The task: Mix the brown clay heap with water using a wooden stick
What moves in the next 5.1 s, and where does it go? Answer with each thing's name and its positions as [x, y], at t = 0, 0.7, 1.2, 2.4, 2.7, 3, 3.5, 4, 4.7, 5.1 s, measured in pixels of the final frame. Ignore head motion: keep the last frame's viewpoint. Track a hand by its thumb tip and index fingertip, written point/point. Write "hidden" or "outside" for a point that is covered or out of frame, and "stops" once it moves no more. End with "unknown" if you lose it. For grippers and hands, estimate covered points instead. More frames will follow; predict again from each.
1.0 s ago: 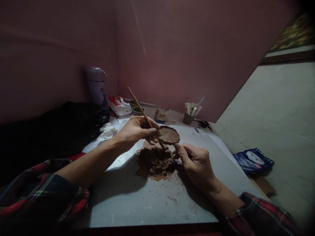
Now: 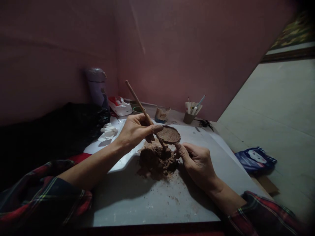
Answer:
wooden stick: [146, 115] [146, 114] [150, 111] [152, 109] [147, 104] [145, 103] [146, 118] [146, 113] [155, 105] [156, 113]
left hand: [166, 127]/[156, 128] [166, 126]/[155, 127] [166, 129]/[162, 128] [168, 129]/[163, 128] [166, 123]/[154, 123] [161, 117]/[153, 120] [155, 121]/[151, 123] [159, 119]/[151, 120] [162, 128]/[158, 128] [155, 128]/[151, 131]

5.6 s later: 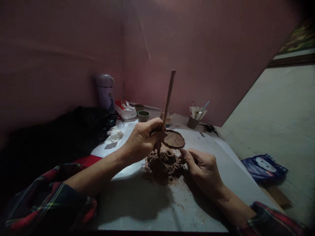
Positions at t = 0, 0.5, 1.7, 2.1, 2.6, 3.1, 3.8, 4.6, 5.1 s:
wooden stick: [166, 113] [156, 114] [153, 108] [159, 118] [157, 118] [157, 117] [156, 117] [150, 113] [155, 119]
left hand: [167, 133]/[164, 135] [160, 129]/[157, 130] [156, 127]/[153, 129] [161, 134]/[161, 137] [160, 132]/[159, 135] [162, 133]/[161, 134] [162, 130]/[159, 132] [162, 128]/[159, 131] [163, 133]/[162, 134]
right hand: [182, 151]/[181, 162] [182, 152]/[182, 163] [183, 151]/[187, 164] stops

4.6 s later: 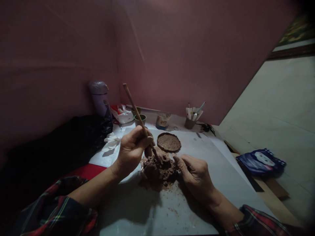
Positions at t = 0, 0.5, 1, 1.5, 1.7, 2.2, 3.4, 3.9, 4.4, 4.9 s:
wooden stick: [142, 125] [149, 129] [150, 128] [149, 126] [158, 134] [158, 133] [164, 135] [172, 143] [177, 149] [159, 138]
left hand: [154, 139]/[152, 141] [156, 142]/[155, 144] [156, 144]/[156, 145] [158, 144]/[158, 146] [162, 151]/[162, 153] [159, 149]/[160, 152] [162, 153]/[163, 156] [168, 161]/[168, 165] [171, 166]/[172, 170] [164, 152]/[164, 156]

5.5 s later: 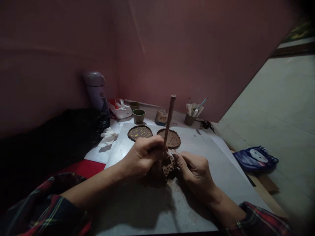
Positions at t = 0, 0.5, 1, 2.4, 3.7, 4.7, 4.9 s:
wooden stick: [166, 134] [162, 133] [165, 139] [163, 128] [157, 129] [159, 131] [164, 135]
left hand: [166, 151]/[165, 155] [162, 147]/[164, 151] [168, 156]/[168, 160] [164, 147]/[164, 152] [161, 144]/[162, 146] [164, 146]/[165, 150] [168, 151]/[168, 157]

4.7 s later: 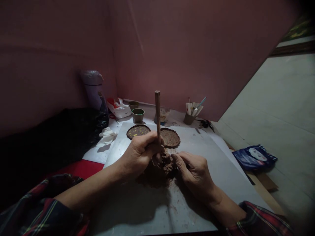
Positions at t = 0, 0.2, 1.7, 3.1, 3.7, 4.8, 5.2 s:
wooden stick: [158, 130] [163, 134] [220, 158] [215, 149] [224, 151] [230, 157] [215, 152]
left hand: [163, 146]/[164, 149] [167, 151]/[167, 157] [169, 153]/[171, 155] [150, 128]/[151, 134] [149, 127]/[150, 133] [150, 129]/[152, 134] [151, 129]/[153, 135]
right hand: [175, 156]/[176, 169] [174, 157]/[176, 169] [189, 157]/[178, 158] [199, 141]/[196, 152] [208, 141]/[202, 152] [206, 144]/[196, 155] [197, 142]/[190, 154]

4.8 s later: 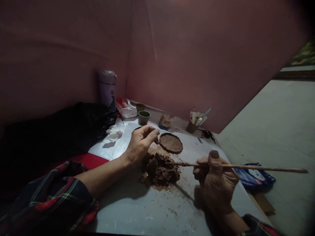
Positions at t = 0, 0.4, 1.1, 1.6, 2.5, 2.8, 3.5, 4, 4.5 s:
wooden stick: [235, 167] [220, 161] [227, 169] [221, 167] [189, 159] stops
clay-smeared clear water cup: [165, 122] [165, 122] [165, 122] [165, 122] [165, 122] [165, 122] [167, 114] [169, 108] [174, 131]
left hand: [160, 130]/[160, 136] [161, 130]/[161, 137] [161, 131]/[161, 137] [160, 131]/[160, 138] [149, 122]/[148, 124] [146, 127]/[146, 123] [145, 127]/[146, 123] [145, 126]/[146, 123] [147, 127]/[147, 124]
right hand: [213, 151]/[202, 161] [203, 148]/[195, 160] [198, 155]/[189, 164] [193, 157]/[186, 169] [215, 143]/[212, 148] [180, 102]/[179, 107] unknown

